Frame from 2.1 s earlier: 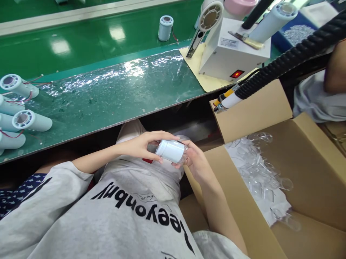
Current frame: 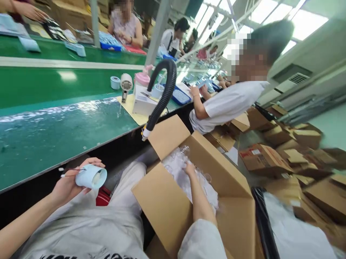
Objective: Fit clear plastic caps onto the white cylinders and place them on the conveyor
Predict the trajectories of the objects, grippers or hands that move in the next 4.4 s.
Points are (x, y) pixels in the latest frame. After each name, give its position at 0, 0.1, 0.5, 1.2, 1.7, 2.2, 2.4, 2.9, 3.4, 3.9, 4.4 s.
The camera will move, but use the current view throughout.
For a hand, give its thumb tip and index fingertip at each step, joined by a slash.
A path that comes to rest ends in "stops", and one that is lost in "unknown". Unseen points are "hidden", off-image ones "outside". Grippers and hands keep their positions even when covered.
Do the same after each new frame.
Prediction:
white cylinder with wires: (91, 177) (89, 175) (109, 173) (119, 180) (120, 181) (119, 185) (118, 186) (118, 188) (120, 188) (118, 186) (121, 187)
clear plastic cap: hidden hidden (163, 171) (127, 179) (126, 182) (126, 186) (125, 186) (124, 190) (124, 189) (120, 188) (123, 187)
left hand: (88, 165)/(99, 162) (86, 168)/(95, 162) (116, 161)/(114, 168) (117, 195)/(126, 171) (113, 200)/(126, 169) (110, 205)/(126, 174) (108, 206)/(125, 174) (107, 209)/(124, 178) (108, 207)/(123, 177) (111, 201)/(123, 172) (110, 204)/(125, 172)
right hand: (180, 158)/(183, 157) (180, 157)/(182, 157) (161, 172)/(158, 163) (127, 173)/(128, 185) (122, 194)/(124, 177) (122, 196)/(125, 177) (122, 192)/(125, 177) (126, 179)/(124, 184) (127, 173)/(114, 194) (118, 201)/(118, 183) (119, 198)/(118, 178)

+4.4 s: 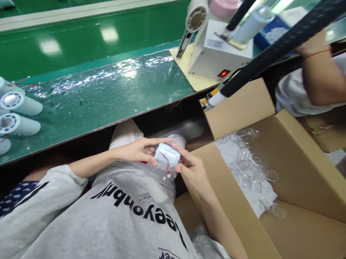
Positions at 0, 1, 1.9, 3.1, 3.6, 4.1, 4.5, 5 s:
white cylinder with wires: (167, 155) (145, 27) stops
white cylinder with wires: (254, 24) hidden (178, 145) (168, 147) (170, 148) (174, 148) (173, 153) (174, 154)
clear plastic cap: hidden hidden (245, 129) (185, 141) (180, 149) (184, 152) (185, 155) (184, 155)
left hand: (159, 169)/(173, 143) (135, 44)/(123, 39) (178, 140)/(180, 142) (182, 146)/(176, 146) (172, 161)/(179, 144) (173, 161)/(183, 137) (171, 166)/(184, 143) (168, 168)/(187, 144)
right hand: (169, 166)/(164, 147) (267, 26)/(289, 20) (237, 122)/(225, 125) (184, 147)/(176, 135) (181, 146)/(183, 155) (177, 161)/(181, 149) (178, 166)/(181, 149) (185, 160)/(183, 147)

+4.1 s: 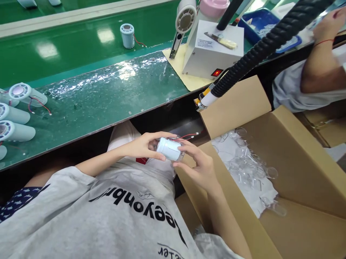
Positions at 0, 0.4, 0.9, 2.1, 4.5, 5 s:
white cylinder with wires: (169, 149) (168, 154) (169, 155) (169, 155) (119, 36) (119, 36)
white cylinder with wires: hidden hidden hidden hidden (108, 118) (158, 141)
left hand: (167, 162)/(178, 138) (165, 168)/(179, 144) (162, 170)/(180, 145) (164, 170)/(177, 146) (104, 103)/(113, 116) (163, 149)/(165, 137)
right hand: (172, 162)/(175, 150) (172, 167)/(176, 150) (178, 161)/(177, 148) (191, 154)/(167, 152) (164, 153)/(158, 141) (164, 149)/(166, 151)

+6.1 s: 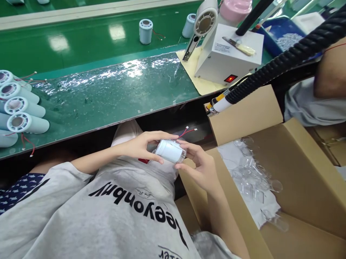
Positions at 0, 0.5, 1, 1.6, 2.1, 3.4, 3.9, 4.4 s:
white cylinder with wires: (170, 151) (170, 153) (170, 155) (170, 155) (170, 154) hidden (120, 36) (120, 36)
clear plastic cap: (181, 154) (180, 156) (179, 158) (179, 157) (174, 156) hidden hidden hidden
left hand: (165, 166)/(182, 140) (163, 168)/(181, 143) (162, 168)/(180, 145) (163, 166)/(179, 147) (164, 166)/(177, 140) unknown
right hand: (173, 164)/(178, 147) (179, 159)/(178, 146) (185, 148)/(175, 151) (184, 142)/(167, 164) (170, 166)/(171, 151) unknown

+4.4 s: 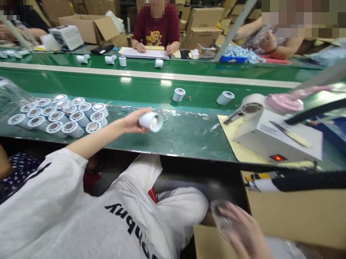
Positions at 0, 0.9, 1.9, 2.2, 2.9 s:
white cylinder with wires: (151, 121) (193, 202) (192, 204) (192, 208) (192, 209)
clear plastic cap: hidden (206, 209) (203, 214) (203, 218) (201, 218)
left hand: (151, 108)/(153, 120) (184, 215)/(202, 197) (183, 217)/(206, 198) (180, 219)/(208, 205) (180, 219)/(205, 205)

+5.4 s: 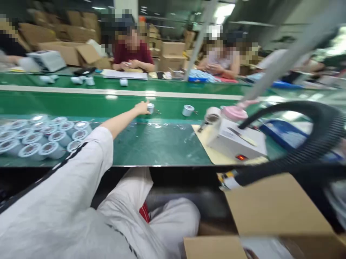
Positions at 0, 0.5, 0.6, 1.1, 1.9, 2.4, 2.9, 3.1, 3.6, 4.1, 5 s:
white cylinder with wires: hidden (86, 130) (94, 138) (155, 193) (174, 210) (174, 208) (174, 215) (174, 216) (174, 219) (175, 221) (175, 217)
clear plastic cap: hidden hidden hidden (177, 204) (187, 217) (186, 218) (185, 224) (185, 225) (184, 228) (184, 230) (179, 220)
left hand: (151, 109)/(147, 105) (104, 125)/(87, 124) unknown

